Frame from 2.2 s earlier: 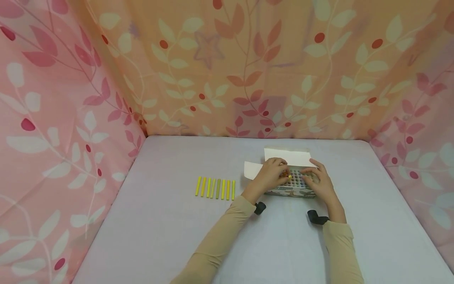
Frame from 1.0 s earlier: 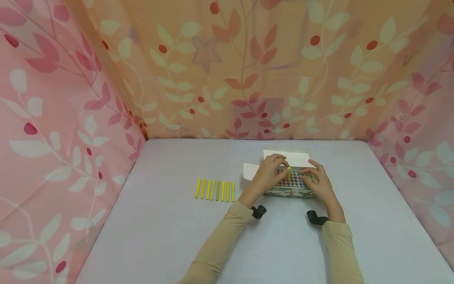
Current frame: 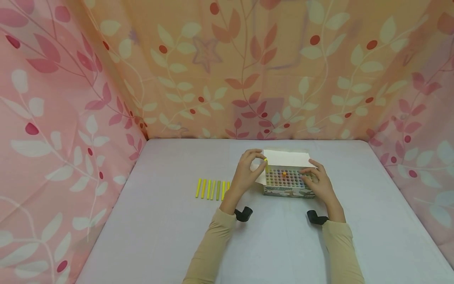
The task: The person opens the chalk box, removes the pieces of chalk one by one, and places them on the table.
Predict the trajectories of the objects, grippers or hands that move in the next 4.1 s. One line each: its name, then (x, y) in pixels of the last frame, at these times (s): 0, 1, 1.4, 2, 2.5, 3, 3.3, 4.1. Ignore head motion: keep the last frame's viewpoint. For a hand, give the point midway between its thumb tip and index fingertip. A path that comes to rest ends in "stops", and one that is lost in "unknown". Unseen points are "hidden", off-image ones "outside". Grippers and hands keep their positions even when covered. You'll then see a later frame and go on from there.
yellow chalk stick: (267, 166) (239, 165) (230, 166) (218, 168) (206, 172) (196, 179) (193, 186) (194, 187)
left hand: (266, 162) (237, 162) (227, 162) (216, 165) (202, 168) (193, 174) (189, 178) (193, 178)

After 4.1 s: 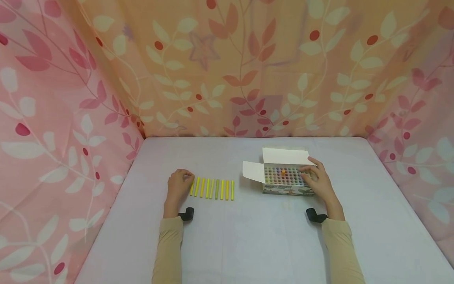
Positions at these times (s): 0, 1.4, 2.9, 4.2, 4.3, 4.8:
left hand: (191, 177) (191, 178) (230, 167) (281, 171) (282, 171) (285, 171)

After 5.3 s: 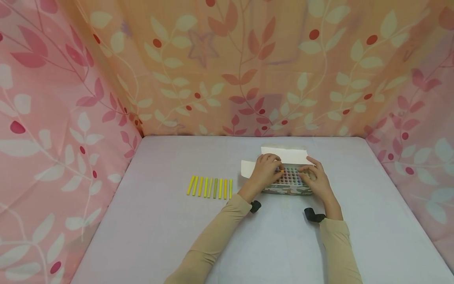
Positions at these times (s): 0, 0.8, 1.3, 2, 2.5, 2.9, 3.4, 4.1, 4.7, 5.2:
orange chalk stick: (282, 170) (283, 169) (285, 164) (274, 164) (261, 164) (249, 163) (236, 164) (215, 168) (200, 169) (188, 176)
left hand: (283, 173) (284, 169) (286, 161) (275, 160) (261, 159) (249, 158) (234, 158) (213, 162) (197, 164) (185, 170)

